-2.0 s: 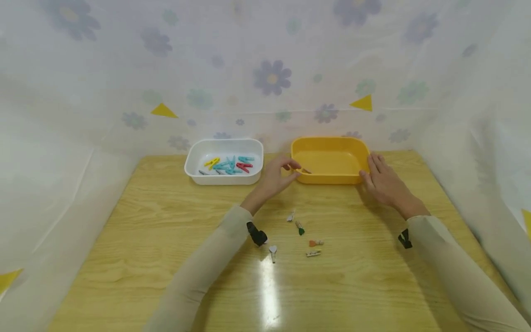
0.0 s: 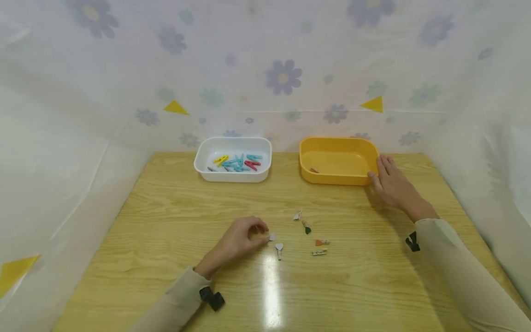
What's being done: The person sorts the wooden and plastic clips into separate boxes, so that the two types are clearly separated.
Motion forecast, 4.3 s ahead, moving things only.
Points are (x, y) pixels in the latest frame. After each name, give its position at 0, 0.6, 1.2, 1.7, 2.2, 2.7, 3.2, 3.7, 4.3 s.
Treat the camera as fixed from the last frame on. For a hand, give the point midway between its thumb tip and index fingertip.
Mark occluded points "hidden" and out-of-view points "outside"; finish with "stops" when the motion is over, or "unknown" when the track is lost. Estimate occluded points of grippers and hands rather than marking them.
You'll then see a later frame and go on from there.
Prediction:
wooden clip with white heart: (270, 239) (269, 239) (268, 235) (275, 223) (282, 202) (290, 184) (302, 174) (308, 162) (315, 155)
left hand: (270, 237) (269, 238) (269, 234) (276, 223) (283, 203) (291, 184) (303, 174) (310, 162) (316, 154)

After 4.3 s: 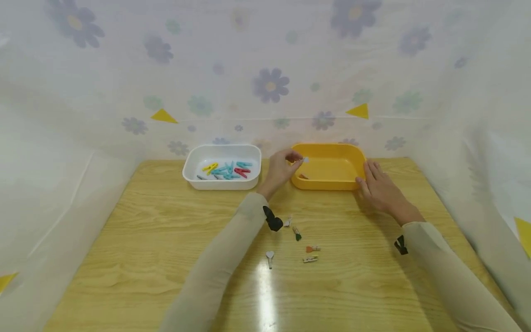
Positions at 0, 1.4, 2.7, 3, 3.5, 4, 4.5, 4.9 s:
left hand: (305, 159) (308, 157) (303, 169) (297, 178) (288, 198) (276, 219) (273, 241) (274, 254)

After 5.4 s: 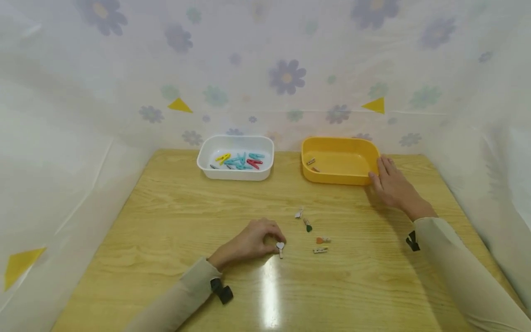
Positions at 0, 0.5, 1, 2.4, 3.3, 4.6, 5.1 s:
wooden clip with white heart: (280, 248) (281, 245) (282, 237) (302, 191) (321, 161) (333, 164) (331, 167)
left hand: (285, 248) (285, 244) (285, 236) (304, 190) (323, 159) (337, 163) (337, 161)

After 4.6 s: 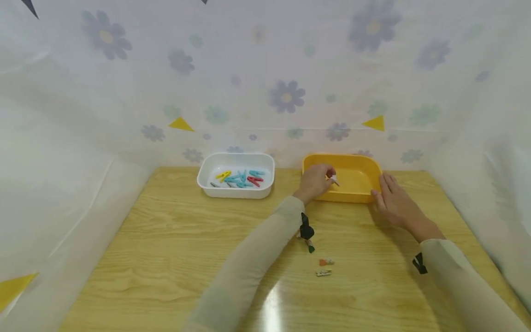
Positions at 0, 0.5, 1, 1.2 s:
left hand: (338, 179) (338, 176) (330, 183) (327, 189)

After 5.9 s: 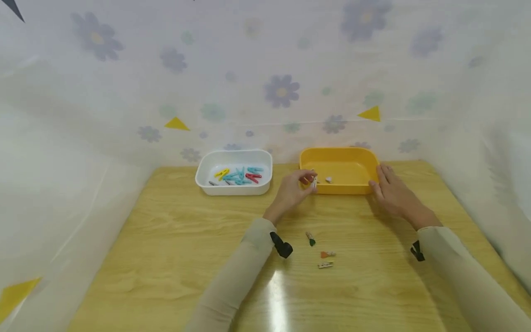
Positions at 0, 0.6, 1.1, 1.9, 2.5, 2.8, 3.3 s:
wooden clip with white heart: (314, 184) (322, 170) (324, 167) (326, 167) (326, 170) (326, 172) (326, 176)
left hand: (320, 181) (328, 169) (331, 166) (333, 166) (332, 166) (331, 169) (327, 181)

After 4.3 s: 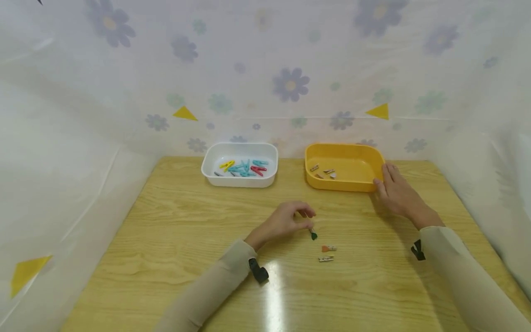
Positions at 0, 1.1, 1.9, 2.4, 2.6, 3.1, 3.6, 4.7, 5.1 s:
wooden clip with green heart: (313, 233) (315, 234) (318, 226) (322, 216) (324, 211) (336, 192) (344, 175) (350, 166) (351, 163)
left hand: (316, 221) (314, 233) (316, 227) (319, 216) (322, 212) (333, 194) (342, 176) (349, 165) (350, 163)

